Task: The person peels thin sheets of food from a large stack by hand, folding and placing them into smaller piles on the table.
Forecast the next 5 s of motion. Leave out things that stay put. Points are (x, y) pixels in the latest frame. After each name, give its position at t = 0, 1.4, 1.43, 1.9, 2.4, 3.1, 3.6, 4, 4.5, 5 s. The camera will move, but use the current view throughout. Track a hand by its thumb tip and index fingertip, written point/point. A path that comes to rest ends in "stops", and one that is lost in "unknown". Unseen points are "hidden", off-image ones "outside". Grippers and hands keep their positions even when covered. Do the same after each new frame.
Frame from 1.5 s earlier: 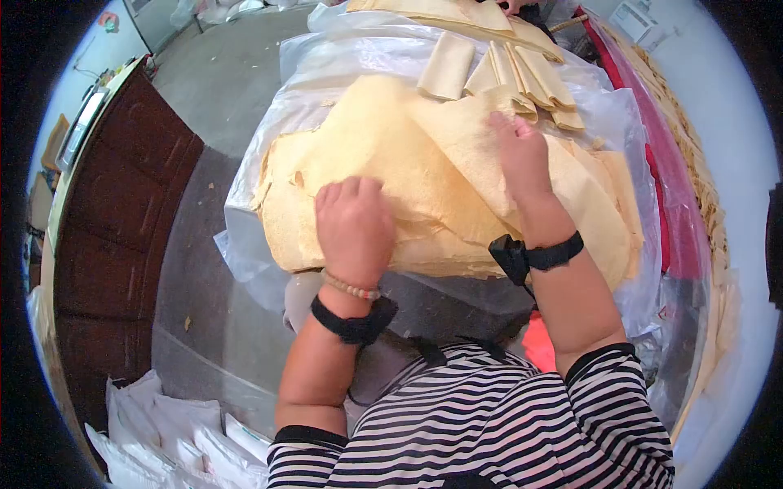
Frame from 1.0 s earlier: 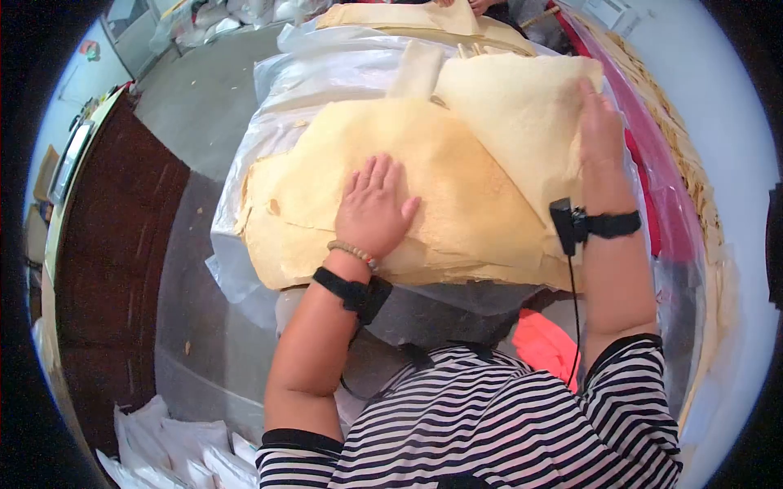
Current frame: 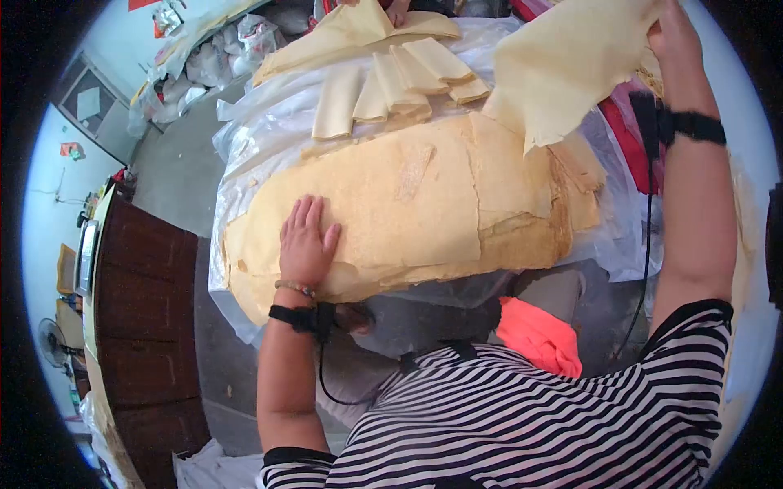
pale yellow food sheet: (563, 67) (510, 68) (507, 73) (474, 117) (487, 124) stops
long yellow food sheet: (367, 205) (367, 205) (367, 205) (331, 201) (369, 204) (410, 203) stops
small brown-edged food sheet: (577, 165) (577, 165) (577, 165) (577, 165) (577, 165) (602, 175) (639, 135) (529, 144) (366, 204) (309, 206)
left hand: (339, 229)/(321, 199) (409, 261)/(419, 231) (409, 261)/(419, 231) (299, 224)/(306, 212) (393, 232)/(411, 205) (438, 250)/(460, 233) (442, 260)/(459, 233) (462, 287)/(421, 189) (364, 270)/(374, 229) (337, 216)/(310, 193)
right hand: outside outside outside (451, 147)/(444, 141) (601, 177)/(598, 188) (602, 169)/(596, 184) (652, 142)/(639, 127) (624, 124)/(592, 106) (429, 101)/(394, 105) (392, 129)/(396, 124)

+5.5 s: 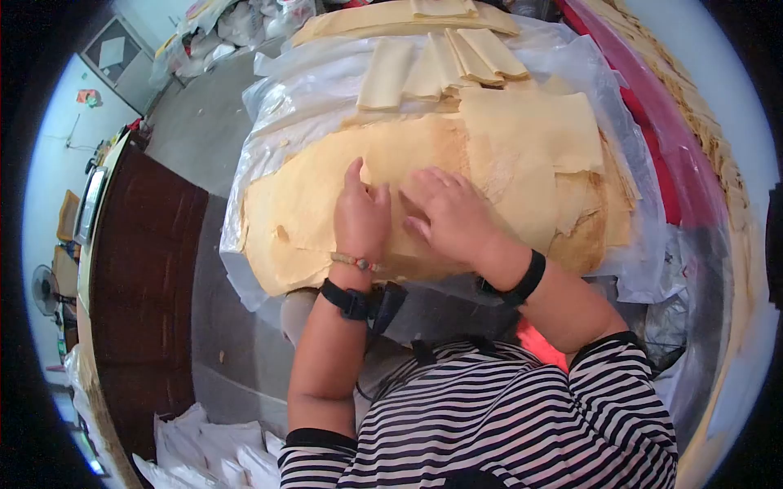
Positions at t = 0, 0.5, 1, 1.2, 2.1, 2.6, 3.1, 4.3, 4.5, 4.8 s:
long yellow food sheet: (379, 202) (367, 201) (387, 184) (436, 173) (465, 193) (433, 203) (404, 215) (359, 211) (354, 210) (352, 212)
small brown-edged food sheet: (414, 159) (414, 159) (414, 159) (414, 159) (478, 180) (428, 178) (404, 186) hidden hidden hidden
left hand: (377, 187)/(357, 165) (294, 213)/(283, 220) (286, 160)/(285, 166) (415, 176)/(405, 176) (389, 208)/(362, 174) (334, 210)/(355, 165) (395, 286)/(403, 262) (309, 236)/(303, 241) (313, 241)/(306, 243) (309, 243)/(292, 234)
right hand: (412, 219)/(406, 186) (407, 218)/(404, 187) (409, 208)/(402, 182) (433, 156)/(431, 135) (525, 264)/(519, 268) (517, 271)/(507, 277) (449, 328)/(445, 324) (434, 220)/(412, 186) (394, 265)/(371, 230) (404, 265)/(384, 226)

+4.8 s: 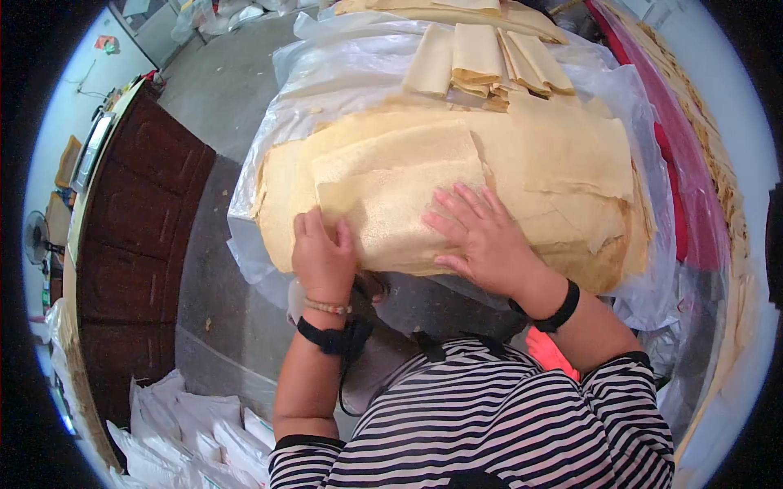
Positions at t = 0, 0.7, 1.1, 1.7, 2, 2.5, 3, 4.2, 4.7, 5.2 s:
long yellow food sheet: (401, 196) (417, 200) (407, 189) (421, 186) (408, 188) (418, 96) (425, 54) stops
left hand: (341, 222)/(324, 208) (391, 260)/(402, 234) (341, 195)/(341, 204) (420, 222)/(421, 179) (410, 224)/(411, 185) (401, 131)/(409, 105) (493, 82)/(479, 70) (432, 317)/(430, 304) stops
right hand: (442, 260)/(429, 216) (496, 220)/(482, 211) (477, 160)/(485, 169) (458, 164)/(469, 139) (456, 206)/(454, 162) (542, 294)/(540, 256) (520, 330)/(504, 320) (471, 323)/(470, 319) stops

